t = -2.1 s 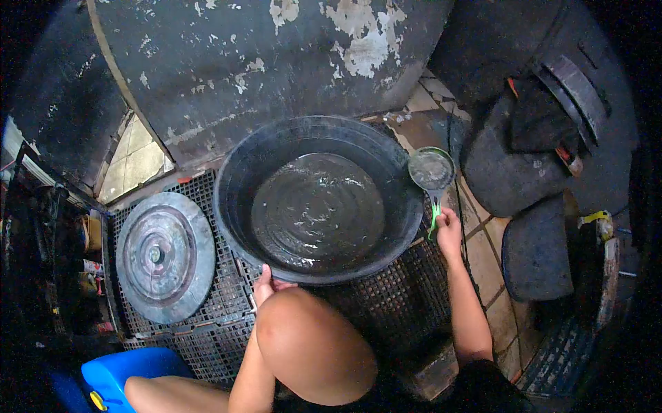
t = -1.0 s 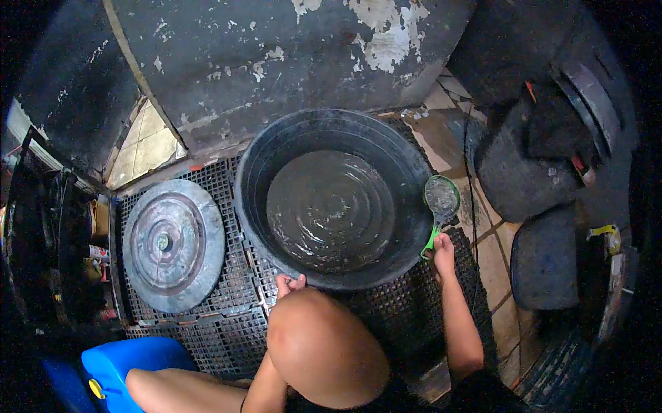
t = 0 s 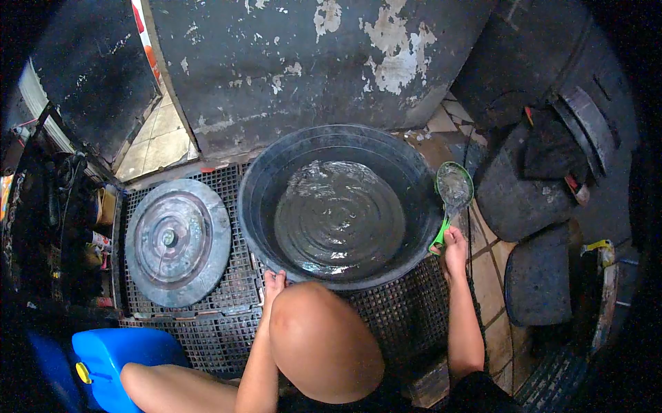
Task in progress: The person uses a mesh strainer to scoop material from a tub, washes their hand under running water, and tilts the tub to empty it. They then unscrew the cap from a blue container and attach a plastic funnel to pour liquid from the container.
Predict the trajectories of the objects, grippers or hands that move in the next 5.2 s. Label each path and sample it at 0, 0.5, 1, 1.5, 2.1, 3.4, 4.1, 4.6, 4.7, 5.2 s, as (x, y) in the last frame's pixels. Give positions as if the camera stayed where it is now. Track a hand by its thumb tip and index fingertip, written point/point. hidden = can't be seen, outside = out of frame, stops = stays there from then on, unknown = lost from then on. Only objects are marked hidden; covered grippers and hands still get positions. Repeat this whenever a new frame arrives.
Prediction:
green-handled mesh strainer: (453, 197) (440, 226) (445, 227) (449, 211) (448, 205) (446, 210) (442, 207) (440, 231) (441, 231) (444, 227)
left hand: (280, 270)/(277, 274) (282, 273)/(275, 275) (288, 270)/(279, 268) (272, 263)/(282, 268) (271, 270)/(276, 274) (272, 265)/(273, 272) (264, 270)/(267, 276) (272, 266)/(271, 271) (272, 267)/(272, 271) (273, 259)/(272, 266)
right hand: (447, 230)/(441, 229) (434, 254)/(429, 252) (440, 251)/(434, 250) (446, 238)/(440, 238) (446, 236)/(439, 235) (445, 239)/(439, 238) (441, 240)/(435, 240) (437, 256)/(431, 254) (440, 257)/(432, 255) (444, 250)/(437, 247)

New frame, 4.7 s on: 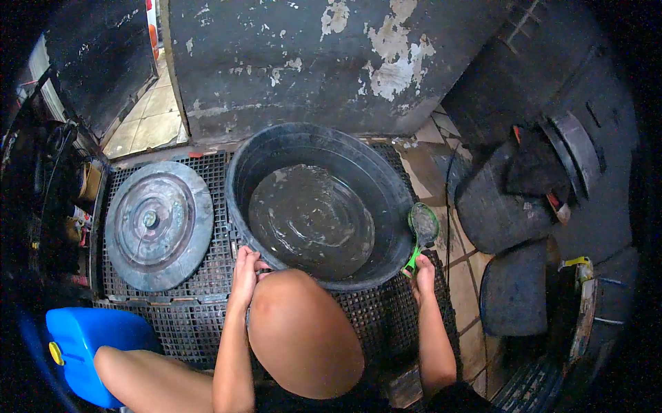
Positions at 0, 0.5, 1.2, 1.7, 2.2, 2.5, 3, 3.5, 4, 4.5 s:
green-handled mesh strainer: (422, 233) (426, 229) (431, 204) (423, 234) (425, 235) (427, 232) (427, 230) (423, 222) (422, 238) (423, 237)
left hand: (256, 253)/(254, 257) (257, 245)/(255, 251) (252, 258)/(251, 265) (255, 257)/(252, 263) (256, 250)/(255, 257) (259, 245)/(260, 254) (248, 247)/(259, 262) (241, 256)/(249, 268) (252, 251)/(256, 261) (256, 250)/(258, 262)
right hand: (420, 258)/(412, 255) (424, 251)/(418, 248) (430, 233)/(424, 231) (420, 258)/(414, 253) (421, 256)/(415, 253) (425, 254)/(419, 251) (422, 255)/(416, 253) (420, 251)/(414, 249) (416, 263)/(411, 260) (416, 264)/(411, 261)

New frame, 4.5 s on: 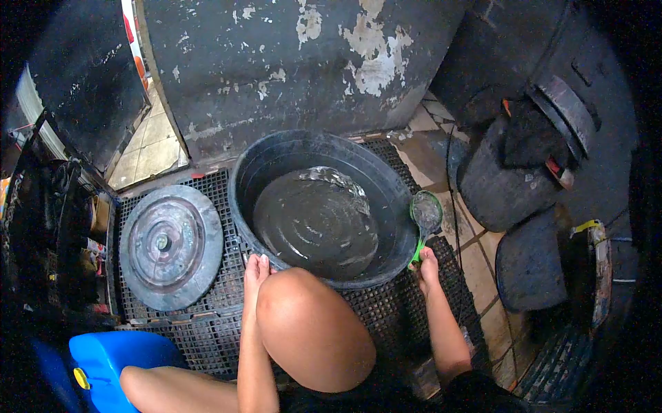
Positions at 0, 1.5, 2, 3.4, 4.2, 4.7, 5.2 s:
black plastic tub: (322, 210) (313, 219) (315, 220) (325, 217) (328, 221) stops
green-handled mesh strainer: (425, 222) (415, 233) (420, 228) (377, 233) (376, 208) (350, 190) (311, 183)
left hand: (263, 255)/(266, 266) (248, 264)/(241, 260) (250, 263)/(245, 263) (275, 260)/(270, 259) (286, 255)/(285, 247) stops
right hand: (422, 250)/(417, 248) (414, 261)/(408, 259) (420, 256)/(414, 255) (394, 238)/(398, 235) (386, 216)/(390, 213) (367, 197)/(372, 197) (324, 195)/(322, 195)

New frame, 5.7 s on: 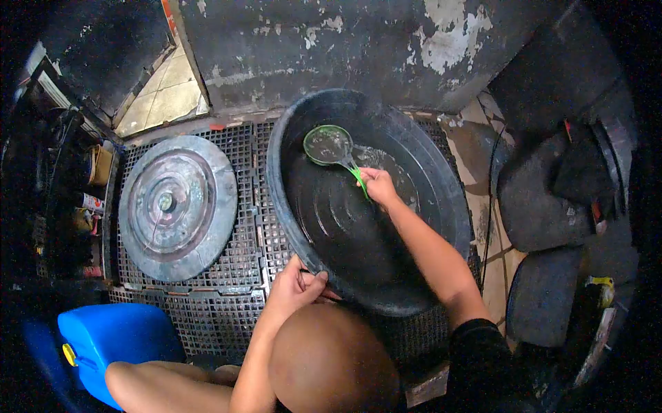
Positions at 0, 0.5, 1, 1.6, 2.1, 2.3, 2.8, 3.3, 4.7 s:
green-handled mesh strainer: (334, 152) (351, 148) (361, 171) (348, 220) (359, 222) stops
left hand: (322, 277)/(319, 258) (322, 277)/(317, 260) (313, 274)/(309, 259) (313, 281)/(309, 279) (220, 194)/(200, 196) (239, 169)/(223, 151) (243, 74)/(253, 53) (579, 227)/(586, 213) (539, 304)/(539, 286)
right hand: (360, 173)/(354, 172) (375, 176)/(370, 173) (388, 202)/(385, 202) (368, 246)/(366, 247) (420, 226)/(419, 193) (454, 227)/(455, 192) unknown

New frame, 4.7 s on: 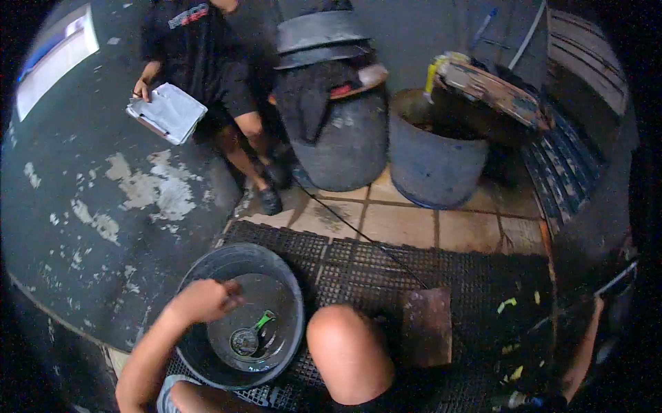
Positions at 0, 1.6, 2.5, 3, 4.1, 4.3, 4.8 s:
left hand: (237, 303)/(234, 291) (233, 356)/(229, 351) outside outside outside/(272, 407) outside/(269, 405) (269, 412)/(271, 403)

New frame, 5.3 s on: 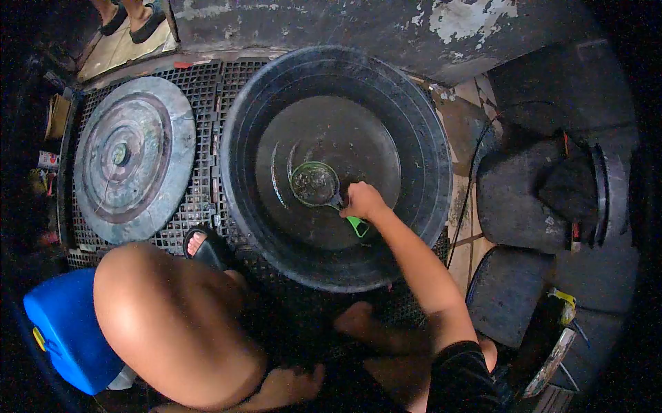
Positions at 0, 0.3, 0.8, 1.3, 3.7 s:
green-handled mesh strainer: (324, 191) (333, 210) (334, 216) (333, 214) hidden
left hand: (311, 384)/(318, 368) (310, 391)/(316, 378) (319, 393)/(317, 386) (320, 392)/(318, 380) (533, 342)/(546, 319)
right hand: (344, 215)/(353, 202) (339, 234)/(350, 232) (340, 239)/(352, 239) (337, 237)/(350, 241) outside

